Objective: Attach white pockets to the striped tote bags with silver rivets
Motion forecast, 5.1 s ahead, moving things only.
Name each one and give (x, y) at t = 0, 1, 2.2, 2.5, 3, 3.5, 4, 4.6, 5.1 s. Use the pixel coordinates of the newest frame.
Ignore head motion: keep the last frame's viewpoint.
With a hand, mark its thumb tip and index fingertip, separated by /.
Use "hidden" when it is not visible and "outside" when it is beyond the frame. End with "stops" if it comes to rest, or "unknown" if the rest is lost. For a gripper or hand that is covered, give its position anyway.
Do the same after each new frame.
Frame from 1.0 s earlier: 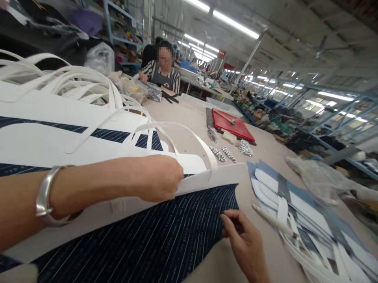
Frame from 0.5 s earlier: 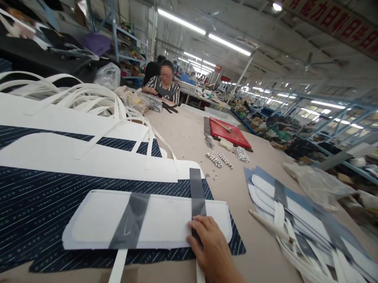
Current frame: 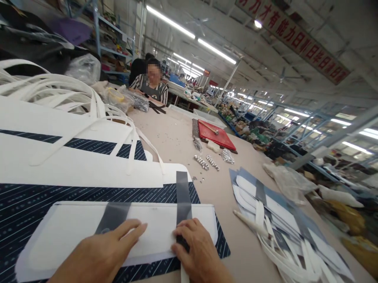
navy striped tote panel with white trim and handle: (133, 234) (127, 227) stops
cream-handled hand tool: (251, 224) (251, 224) (251, 224) (251, 224) (251, 224) (240, 217) (221, 198) (175, 198) (170, 194)
small silver rivet: hidden (135, 235) (154, 204) stops
right hand: (176, 247)/(172, 239) (141, 230)/(132, 235) (156, 203)/(154, 208) (155, 203)/(152, 207) (156, 201)/(156, 203) (236, 213)/(237, 210) (230, 185)/(230, 188) (187, 177)/(186, 189) (177, 175)/(175, 188)

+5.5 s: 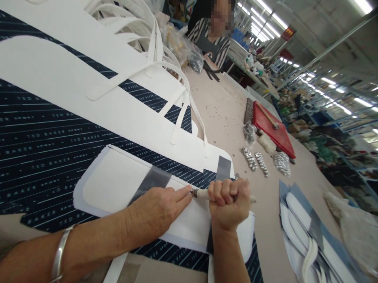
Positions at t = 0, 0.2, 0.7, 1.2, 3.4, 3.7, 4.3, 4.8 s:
cream-handled hand tool: (223, 196) (220, 191) (187, 176) (172, 173) hidden (291, 248) (299, 269) (299, 269)
small silver rivet: hidden hidden hidden hidden (227, 269) (215, 264) (184, 245) (171, 212)
left hand: (174, 202)/(191, 197) (175, 203)/(190, 198) (172, 204)/(187, 197) (173, 205)/(186, 199) outside/(231, 224) outside/(222, 221) (190, 270)/(204, 212) (181, 221)/(187, 182)
right hand: (245, 178)/(235, 195) (233, 177)/(226, 197) (183, 154)/(193, 176) (170, 156)/(181, 178) unknown

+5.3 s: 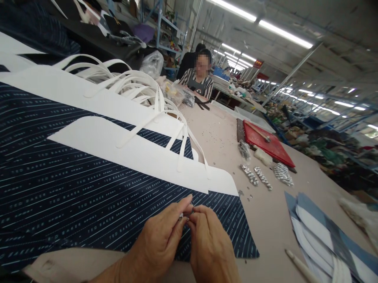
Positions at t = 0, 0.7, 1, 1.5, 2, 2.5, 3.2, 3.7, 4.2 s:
navy striped tote panel with white trim and handle: (118, 182) (118, 182) (118, 182) (132, 187) (131, 244) outside outside outside outside
small silver rivet: (182, 215) (187, 215) (189, 215) (194, 209) (200, 235) (197, 269) outside outside outside
left hand: (186, 221)/(193, 200) (195, 216)/(194, 217) (186, 200)/(183, 198) (152, 161)/(159, 148) (182, 201)/(177, 193) (193, 250)/(185, 245) (193, 250)/(184, 251) unknown
right hand: (195, 223)/(186, 222) (194, 219)/(188, 220) (191, 216)/(186, 218) (195, 208)/(192, 211) (206, 234)/(201, 237) (201, 268)/(196, 272) outside outside outside

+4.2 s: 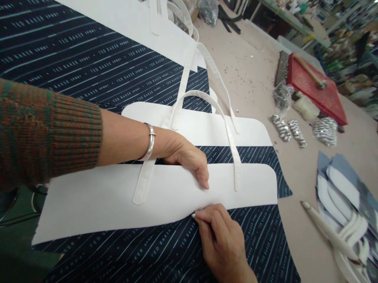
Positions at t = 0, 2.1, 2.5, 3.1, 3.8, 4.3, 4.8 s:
navy striped tote panel with white trim and handle: (165, 230) (186, 198) (184, 191) stops
cream-handled hand tool: (330, 231) (330, 231) (330, 231) (330, 231) (330, 231) (330, 231) outside
small silver rivet: (194, 215) (206, 181) stops
right hand: (203, 218)/(195, 220) (210, 184)/(205, 187) (210, 184)/(203, 186) (209, 180)/(203, 183) (213, 181)/(210, 188) (290, 186)/(282, 182) outside

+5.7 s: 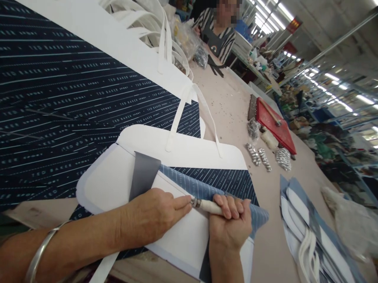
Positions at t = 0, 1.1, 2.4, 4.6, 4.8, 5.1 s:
navy striped tote panel with white trim and handle: (171, 211) (171, 211) (176, 207) (374, 270) (357, 258) (335, 242)
cream-handled hand tool: (217, 208) (217, 207) (221, 221) hidden hidden hidden
left hand: (175, 212)/(190, 208) (177, 214)/(187, 211) (172, 207)/(176, 212) unknown
right hand: (248, 197)/(241, 217) (217, 189)/(216, 214) (204, 228)/(210, 242) outside outside outside

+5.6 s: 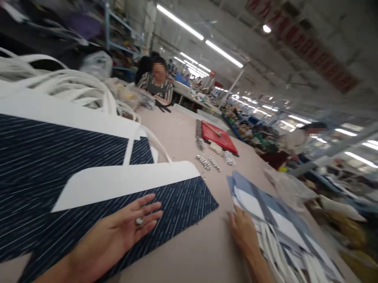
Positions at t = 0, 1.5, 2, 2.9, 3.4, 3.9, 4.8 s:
navy striped tote panel with white trim and handle: (124, 204) (124, 204) (124, 204) (124, 204) (133, 210) (124, 234) (124, 248)
small silver rivet: (139, 222) hidden hidden (149, 199) (151, 219) (160, 210) (153, 222)

